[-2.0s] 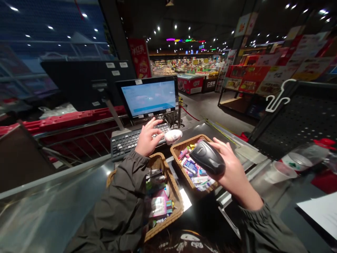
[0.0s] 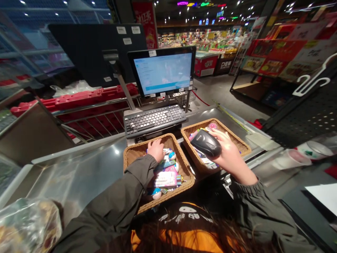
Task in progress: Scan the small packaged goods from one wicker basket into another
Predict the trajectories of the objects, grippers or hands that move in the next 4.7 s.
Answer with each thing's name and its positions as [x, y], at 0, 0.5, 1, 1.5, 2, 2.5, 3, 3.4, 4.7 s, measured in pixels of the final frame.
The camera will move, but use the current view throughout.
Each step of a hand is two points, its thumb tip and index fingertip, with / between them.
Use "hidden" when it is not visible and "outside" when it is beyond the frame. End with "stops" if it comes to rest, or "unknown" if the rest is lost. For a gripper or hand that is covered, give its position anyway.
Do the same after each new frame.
black barcode scanner: [206, 143] [237, 139] [244, 138] [244, 136] [246, 138] [234, 139] [198, 148] [187, 149] [197, 150]
dark blue candy packet: [201, 148] [201, 148] [201, 148] [204, 148] [205, 148] [199, 125] [163, 127] [150, 135] [167, 168]
left hand: [165, 152]/[165, 149] [195, 147]/[200, 140] [199, 143]/[202, 143] [199, 145]/[201, 144] [202, 147]/[205, 145] [189, 125]/[190, 122] [153, 131]/[155, 128] [140, 138]/[141, 135] [165, 161]/[164, 160]
right hand: [206, 152]/[204, 139] [234, 146]/[236, 135] [241, 145]/[242, 135] [241, 144]/[243, 133] [242, 145]/[245, 136] [232, 147]/[232, 134] [201, 155]/[195, 144] [190, 159]/[184, 147] [200, 157]/[195, 146]

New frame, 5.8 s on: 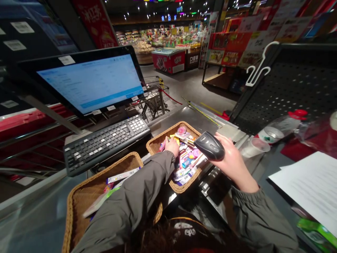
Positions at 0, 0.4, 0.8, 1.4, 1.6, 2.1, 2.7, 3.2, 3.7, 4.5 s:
black barcode scanner: [210, 146] [207, 149] [197, 154] [199, 157] [193, 157] [156, 172] [131, 187] [133, 189] [145, 184] [208, 152]
white and purple candy stick pack: hidden hidden hidden [173, 145] [167, 139] [113, 139] [83, 159] [115, 188] [123, 183] hidden
left hand: [178, 151]/[178, 148] [161, 152]/[163, 150] [165, 157]/[165, 153] [170, 150]/[172, 149] [159, 142]/[159, 144] [95, 152]/[98, 149] [62, 177]/[65, 171] [103, 198]/[103, 196] [115, 198]/[117, 194] [178, 150]/[171, 145]
right hand: [207, 154]/[208, 142] [204, 159]/[206, 146] [196, 163]/[195, 151] [198, 166]/[198, 154] [193, 167]/[191, 153] [157, 184]/[152, 169] [136, 200]/[127, 184] [138, 201]/[130, 187] [148, 195]/[143, 182] [205, 161]/[207, 150]

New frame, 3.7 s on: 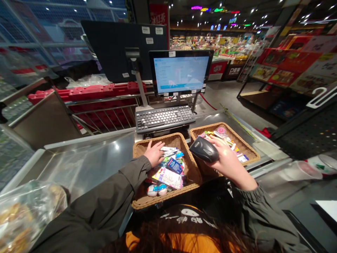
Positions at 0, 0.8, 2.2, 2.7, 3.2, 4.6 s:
black barcode scanner: [204, 150] [262, 145] [259, 141] [261, 142] [229, 142] [206, 144]
yellow candy case: [211, 138] [211, 138] [212, 144] [219, 133] [195, 114] [173, 143]
left hand: [164, 158]/[164, 157] [217, 143]/[210, 137] [211, 146]/[209, 140] [217, 131]/[216, 130] [191, 113]/[189, 113] [170, 146]/[168, 144]
right hand: [206, 158]/[202, 148] [257, 151]/[260, 144] [255, 147]/[257, 139] [257, 149]/[259, 141] [231, 149]/[227, 137] [207, 152]/[205, 141]

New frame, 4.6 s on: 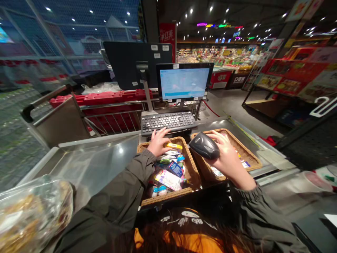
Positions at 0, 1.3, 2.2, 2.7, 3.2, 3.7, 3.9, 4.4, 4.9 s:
black barcode scanner: [204, 146] [264, 149] [224, 125] [184, 136] [178, 143] [179, 145] [181, 144] [188, 144] [188, 147]
yellow candy case: [174, 146] [170, 156] stops
small blue candy bottle: hidden hidden [190, 126] [164, 126] [160, 128] [160, 127] [160, 128] [162, 137] [147, 153]
left hand: [171, 148]/[170, 146] [221, 167]/[218, 162] [182, 130]/[180, 127] [157, 131]/[156, 127] [154, 132]/[152, 129] [151, 133]/[150, 129] [151, 133]/[150, 129] [156, 142]/[154, 139] [146, 156]/[144, 155]
right hand: [204, 154]/[203, 144] [260, 155]/[262, 148] [219, 134]/[220, 122] [188, 144]/[181, 132] [180, 151]/[174, 142] [181, 154]/[175, 144] [184, 153]/[177, 143] [191, 154]/[185, 144] [191, 156]/[186, 146]

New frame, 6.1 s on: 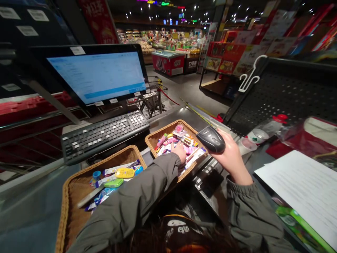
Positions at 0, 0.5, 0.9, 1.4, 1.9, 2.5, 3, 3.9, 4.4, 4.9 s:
black barcode scanner: [211, 139] [213, 138] [199, 136] [126, 165] [102, 185] [127, 174] [149, 166] [215, 145] [213, 140] [184, 139]
pink and maroon flat box: [192, 157] [195, 156] [158, 126] [74, 144] [38, 162] [95, 171] [131, 207] hidden hidden [139, 200]
white stick pack with purple end: hidden hidden hidden hidden hidden hidden hidden [195, 156] [196, 152] [150, 122]
left hand: [185, 158]/[184, 156] [186, 150]/[186, 152] [144, 134]/[146, 140] [29, 177]/[63, 172] outside/[18, 195] [63, 196]/[76, 199] [114, 210]/[115, 215] [189, 160]/[187, 159] [189, 155]/[189, 156] [139, 140]/[140, 144]
right hand: [207, 148]/[210, 136] [209, 145]/[211, 134] [194, 144]/[197, 129] [127, 179]/[122, 161] [104, 199]/[96, 183] [130, 187]/[124, 170] [150, 179]/[147, 165] [211, 153]/[213, 140] [210, 147]/[212, 137] [182, 149]/[181, 135]

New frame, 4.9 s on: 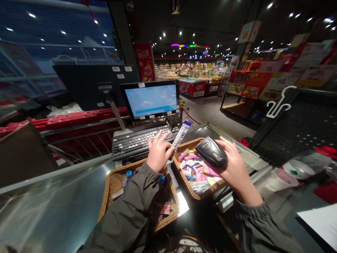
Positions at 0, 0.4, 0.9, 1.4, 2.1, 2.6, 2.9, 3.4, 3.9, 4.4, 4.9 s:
black barcode scanner: [211, 153] [170, 155] [144, 165] [145, 174] [172, 168] [185, 163] [203, 156] [228, 153] [236, 157] [234, 156] [181, 162]
white stick pack with purple end: [181, 135] [144, 143] [124, 152] [125, 152] [148, 175] [150, 182] stops
pink candy case: hidden hidden [217, 172] [217, 172] [217, 172] [217, 172] [217, 172] [217, 172] [219, 173] [211, 147] [160, 139]
left hand: [172, 148]/[172, 152] [131, 161]/[132, 164] [106, 174]/[107, 178] [105, 174]/[106, 178] [134, 188]/[134, 191] unknown
right hand: [209, 161]/[209, 149] [169, 166]/[169, 152] [147, 175]/[144, 164] [147, 184]/[144, 172] [174, 178]/[170, 166] [186, 172]/[184, 160] [203, 165]/[202, 153] [226, 160]/[226, 152] [233, 164]/[235, 155] [230, 162]/[232, 153] [183, 170]/[179, 157]

